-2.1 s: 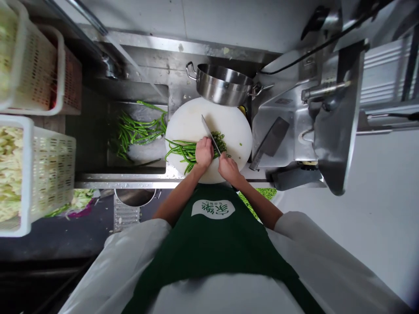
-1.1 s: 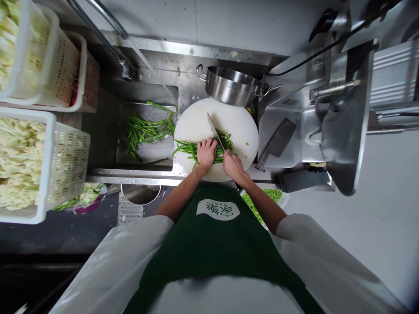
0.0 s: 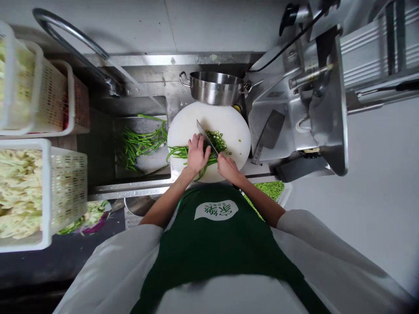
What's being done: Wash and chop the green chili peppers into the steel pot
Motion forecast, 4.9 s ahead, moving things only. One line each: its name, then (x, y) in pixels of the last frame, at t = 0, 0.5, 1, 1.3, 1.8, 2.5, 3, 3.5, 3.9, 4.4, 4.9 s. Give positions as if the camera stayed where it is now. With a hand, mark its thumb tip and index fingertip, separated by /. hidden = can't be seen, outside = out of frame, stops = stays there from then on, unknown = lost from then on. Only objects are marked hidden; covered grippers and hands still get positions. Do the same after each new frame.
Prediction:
left hand: (209, 150)/(206, 140) (211, 155)/(204, 140) (206, 150)/(207, 146) (206, 151)/(209, 145) (205, 150)/(207, 145) (204, 149)/(206, 145) (204, 149)/(205, 146) (201, 148)/(202, 148) (200, 148)/(202, 149) (207, 163)/(197, 144) (208, 152)/(201, 140)
right hand: (220, 162)/(219, 158) (226, 166)/(223, 159) (227, 167)/(223, 158) (226, 165)/(224, 160) (220, 160)/(219, 157) (217, 157)/(218, 156) (216, 158)/(217, 156) (214, 160)/(214, 157) (215, 166)/(212, 162) (211, 164)/(211, 157) (220, 166)/(216, 160)

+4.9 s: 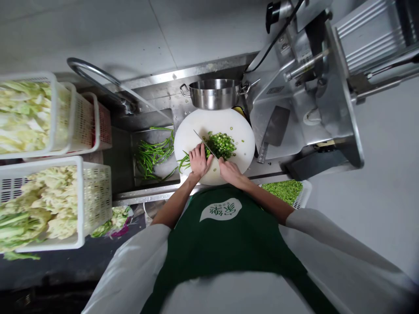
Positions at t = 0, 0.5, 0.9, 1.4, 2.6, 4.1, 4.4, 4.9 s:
kitchen knife with pointed blade: (207, 145) (212, 146) (213, 146) (213, 148) (211, 147) (202, 141) (199, 141) (202, 144)
left hand: (211, 155)/(204, 144) (208, 151)/(205, 150) (208, 165)/(209, 161) (207, 155)/(206, 152) (207, 152)/(205, 146) (206, 151)/(208, 149) stops
right hand: (223, 167)/(220, 162) (225, 164)/(226, 163) (226, 164)/(226, 164) (225, 164)/(225, 164) (228, 170)/(225, 165) (218, 161)/(219, 159) (216, 161)/(217, 160) (215, 163)/(216, 162)

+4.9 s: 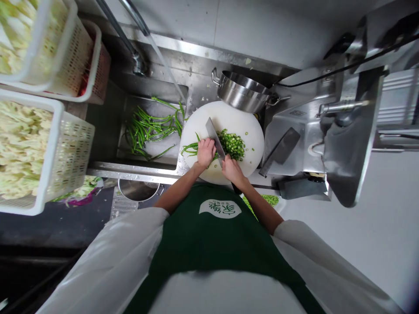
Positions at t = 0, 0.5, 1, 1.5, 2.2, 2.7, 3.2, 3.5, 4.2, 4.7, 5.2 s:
kitchen knife with pointed blade: (215, 139) (217, 138) (216, 139) (217, 145) (209, 137) (208, 137) (209, 139) (208, 139) (212, 147) (218, 147) (223, 150)
left hand: (215, 145)/(215, 145) (206, 153)/(211, 150) (211, 147)/(211, 145) (211, 148)/(213, 145) (210, 147)/(212, 144) (209, 146)/(211, 144) (208, 144)/(210, 143) (212, 156)/(203, 138) (210, 157)/(203, 142) (217, 156)/(212, 139) (216, 155)/(214, 151)
right hand: (223, 162)/(224, 161) (223, 162)/(223, 160) (223, 162)/(223, 160) (226, 168)/(226, 165) (221, 161)/(222, 159) (220, 160)/(221, 158) (219, 161)/(219, 159) (219, 160)/(219, 159) (225, 169)/(224, 163) (230, 167)/(230, 166) (228, 169)/(228, 171)

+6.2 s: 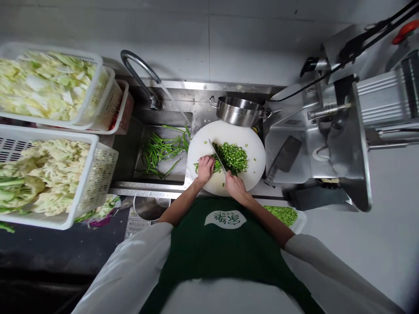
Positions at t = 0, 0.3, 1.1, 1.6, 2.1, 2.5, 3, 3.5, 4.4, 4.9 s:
kitchen knife with pointed blade: (218, 157) (221, 158) (213, 153) (212, 152) (210, 150) (210, 150) (211, 154) (207, 151) (208, 150) (209, 156)
right hand: (230, 180)/(228, 173) (234, 182)/(233, 177) (229, 178)/(228, 174) (225, 173)/(226, 172) (222, 171)/(223, 170) (220, 170)/(221, 169) (222, 175)/(222, 174) (221, 173)/(222, 172) (217, 169)/(219, 168) (219, 176)/(220, 175)

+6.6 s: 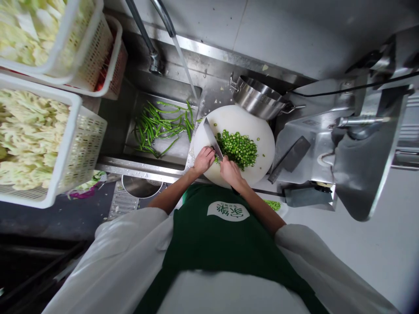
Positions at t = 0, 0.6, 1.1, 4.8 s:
kitchen knife with pointed blade: (213, 139) (214, 140) (213, 143) (213, 155)
bunch of green chili peppers: (212, 158) (212, 157) (211, 158) (235, 149)
left hand: (215, 156)/(217, 154) (213, 157)/(215, 156) (213, 157)/(215, 156) (111, 216)/(112, 219)
right hand: (223, 164)/(224, 162) (224, 165)/(225, 163) (223, 165)/(224, 164) (218, 173)/(224, 174)

